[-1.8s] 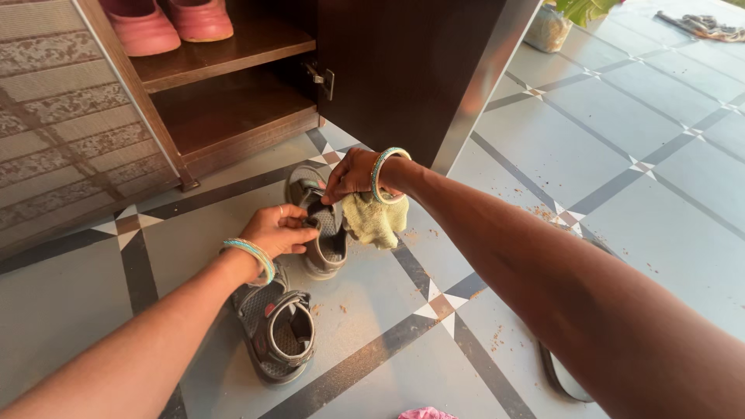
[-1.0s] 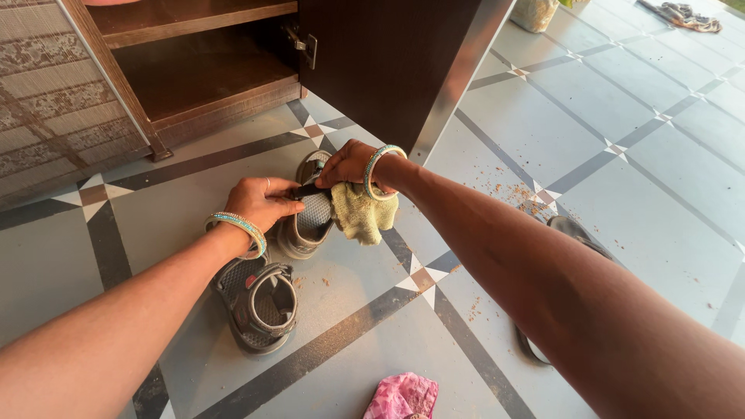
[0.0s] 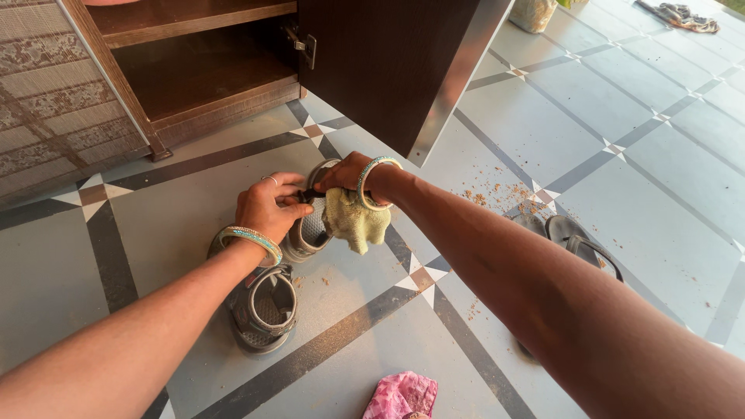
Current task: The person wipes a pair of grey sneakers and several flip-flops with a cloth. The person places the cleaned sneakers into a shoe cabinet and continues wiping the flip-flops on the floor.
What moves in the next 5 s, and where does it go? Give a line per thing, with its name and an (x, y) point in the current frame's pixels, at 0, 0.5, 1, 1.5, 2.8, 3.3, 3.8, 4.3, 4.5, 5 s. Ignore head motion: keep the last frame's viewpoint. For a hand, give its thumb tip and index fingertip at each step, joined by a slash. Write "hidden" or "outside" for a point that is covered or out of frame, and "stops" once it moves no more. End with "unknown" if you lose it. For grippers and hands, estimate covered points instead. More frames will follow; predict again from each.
pale yellow-green cloth: (355, 219) (341, 224) (337, 230) (338, 251) (355, 276) (355, 280) (332, 266) (330, 164) (326, 167) (321, 124)
grey strap sandal: (310, 215) (304, 223) (296, 225) (311, 210) (304, 227) (309, 230) (299, 225) (296, 217) (299, 214) (313, 185)
left hand: (311, 211)/(301, 180) (301, 196)/(290, 171) (271, 188)/(263, 182) (282, 166)/(270, 168) (302, 206)/(301, 208) (313, 216)/(308, 216) (298, 200)/(300, 195) (282, 198)/(255, 194) (285, 206)/(266, 195) (303, 153)/(299, 134)
right hand: (319, 190)/(318, 186) (300, 188)/(314, 187) (291, 205)/(313, 181) (302, 213)/(315, 195) (323, 246)/(314, 246) (330, 249)/(311, 247) (298, 209)/(305, 207) (356, 103)/(352, 126) (328, 131)/(333, 137) (320, 125)/(319, 98)

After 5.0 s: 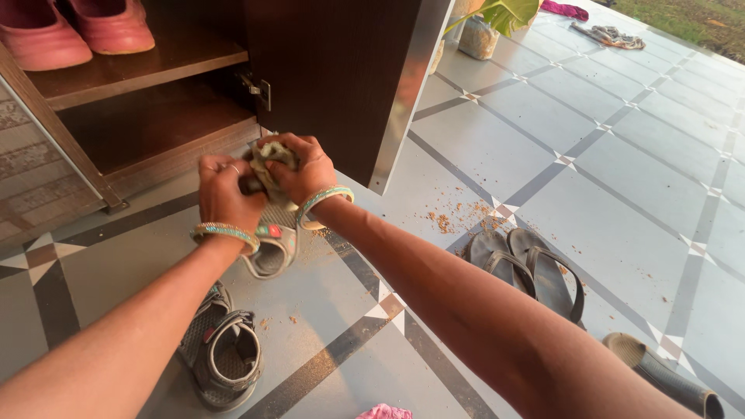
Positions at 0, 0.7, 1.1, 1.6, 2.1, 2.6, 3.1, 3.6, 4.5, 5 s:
pale yellow-green cloth: (270, 165) (246, 117) (239, 89) (210, 113) (217, 57) (131, 31) (163, 78) (241, 145) (234, 148) outside
grey strap sandal: (270, 223) (214, 132) (206, 98) (219, 121) (203, 77) (162, 88) (180, 53) (262, 59) (239, 79) (225, 98)
left hand: (258, 194)/(252, 176) (212, 96)/(159, 53) (151, 27)/(225, 52) (126, 23)/(215, 67) outside/(229, 30) outside outside outside/(297, 20) outside/(261, 34) (185, 4)/(224, 28)
right hand: (269, 167)/(266, 141) (250, 102)/(249, 88) (251, 70)/(247, 58) (244, 123)/(209, 82) (239, 48)/(240, 31) (184, 87)/(157, 52) (221, 86)/(184, 66) (265, 134)/(252, 134) (271, 141)/(233, 135) outside

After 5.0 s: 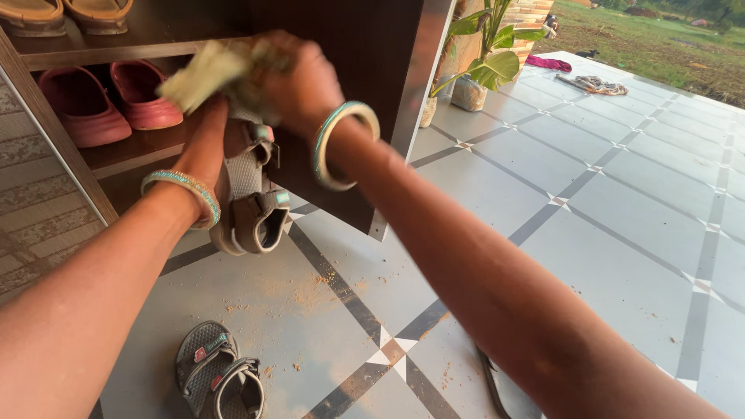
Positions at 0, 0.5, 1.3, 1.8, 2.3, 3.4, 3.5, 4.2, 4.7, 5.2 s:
pale yellow-green cloth: (215, 73) (178, 143) (249, 100) (224, 159) (258, 211) (248, 210) (233, 209) (157, 282) (168, 272) (189, 292)
grey strap sandal: (247, 180) (219, 192) (197, 197) (165, 167) (218, 213) (281, 336) (281, 336) (281, 336) (269, 309) (338, 292)
grey strap sandal: (218, 374) (218, 374) (218, 374) (218, 374) (218, 374) (218, 374) (218, 374) (218, 374) (228, 339) (300, 312)
left hand: (216, 106)/(245, 117) (189, 90)/(226, 118) (143, 112)/(218, 139) (71, 119)/(139, 110) (148, 182)/(212, 183) (222, 186)/(257, 202) (241, 194)/(261, 198) (190, 230)/(186, 249) (196, 232)/(197, 245) (221, 259)/(217, 271)
right hand: (252, 78)/(250, 50) (222, 160)/(197, 123) (282, 99)/(268, 74) (249, 176)/(238, 153) (273, 165)/(276, 156) (252, 211)/(266, 180) (231, 238)/(240, 206) (245, 398)/(275, 365) (264, 331)/(282, 321) (348, 340)/(345, 303)

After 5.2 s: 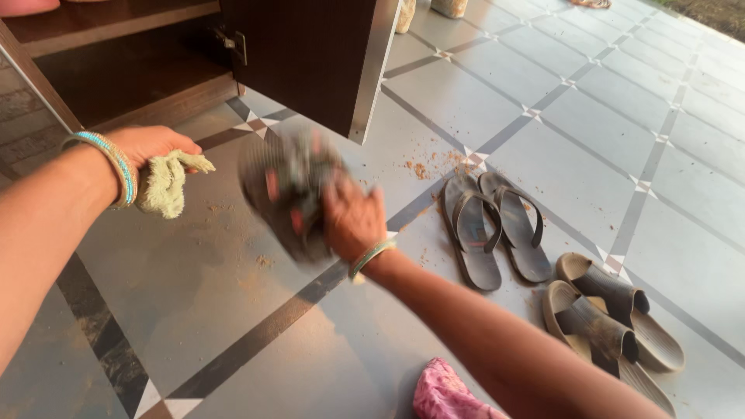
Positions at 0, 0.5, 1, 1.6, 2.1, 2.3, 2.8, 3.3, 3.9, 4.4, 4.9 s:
pale yellow-green cloth: (169, 182) (186, 186) (174, 190) (123, 150) (105, 127) (85, 110) (99, 81) (120, 77) outside outside outside
grey strap sandal: (317, 177) (319, 119) (313, 184) (271, 164) (232, 118) (202, 88) (158, 30) (171, 2) outside outside outside
grey strap sandal: (281, 200) (268, 149) (279, 208) (235, 151) (188, 115) (167, 87) (124, 23) (133, 2) outside outside outside
left hand: (197, 151)/(194, 163) (213, 148)/(211, 156) (191, 160)/(186, 166) (144, 109)/(137, 121) (117, 87)/(121, 78) (97, 57)/(99, 54) (87, 14)/(84, 16) (112, 16)/(118, 8) outside outside outside
right hand: (328, 218)/(324, 186) (324, 190)/(327, 156) (310, 205)/(313, 194) (259, 124)/(255, 95) (192, 75)/(170, 58) (181, 54)/(151, 27) outside outside outside outside outside

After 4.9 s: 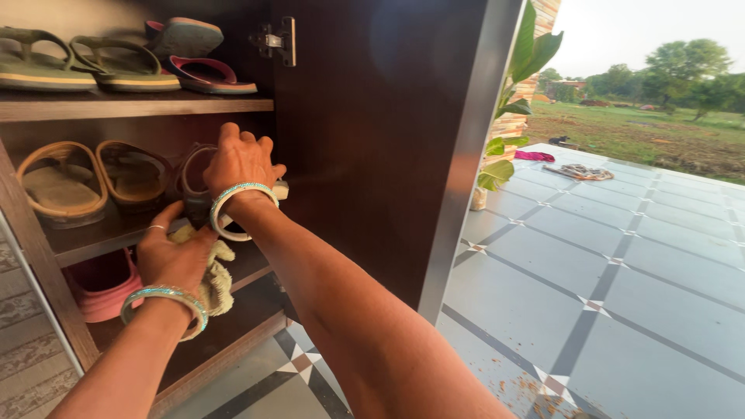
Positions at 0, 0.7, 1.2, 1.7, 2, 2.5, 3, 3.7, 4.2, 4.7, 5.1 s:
pale yellow-green cloth: (213, 275) (221, 251) (220, 251) (169, 222) (133, 202) (142, 188) (129, 206) (94, 218) (67, 227) hidden hidden
grey strap sandal: (262, 184) (239, 169) (236, 170) (239, 160) (236, 161) (238, 156) stops
grey strap sandal: (203, 182) (196, 171) (192, 166) (201, 154) (196, 152) (197, 153) (194, 155) (199, 160) (186, 160) (195, 159) (192, 155)
left hand: (223, 221)/(189, 201) (218, 203)/(176, 195) (203, 200)/(176, 184) (220, 195)/(218, 169) (200, 197)/(212, 171) (206, 199)/(219, 185) (195, 198)/(216, 180) (174, 209)/(192, 180) (146, 215)/(160, 193) (147, 218)/(164, 184) (144, 210)/(164, 180)
right hand: (219, 163)/(224, 147) (237, 200)/(251, 135) (234, 200)/(251, 162) (237, 187)/(263, 161) (243, 183)/(262, 169) (237, 184)/(257, 174) (240, 182)/(255, 174) (245, 197)/(232, 167) (190, 201)/(201, 174) (192, 203)/(207, 168) (182, 195)/(202, 163)

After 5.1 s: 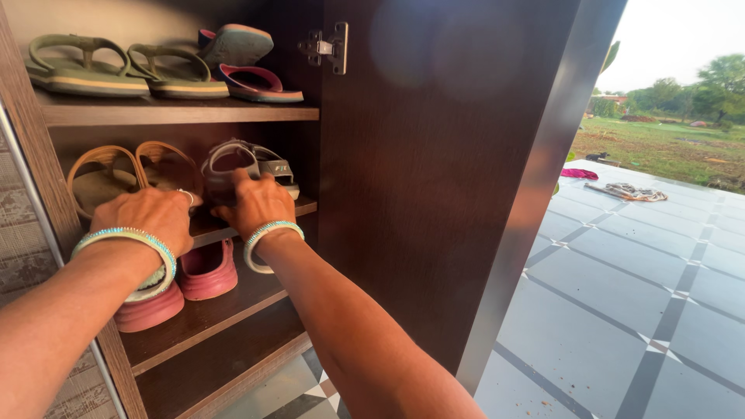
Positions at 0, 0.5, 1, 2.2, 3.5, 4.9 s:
pale yellow-green cloth: hidden hidden (144, 265) (218, 214) outside hidden
left hand: (175, 231)/(198, 198) (172, 232)/(194, 191) (170, 229)/(200, 198) (224, 198)/(227, 149) outside unknown
right hand: (215, 215)/(239, 180) (225, 202)/(229, 195) (293, 184)/(292, 179) (243, 206)/(232, 156) outside unknown

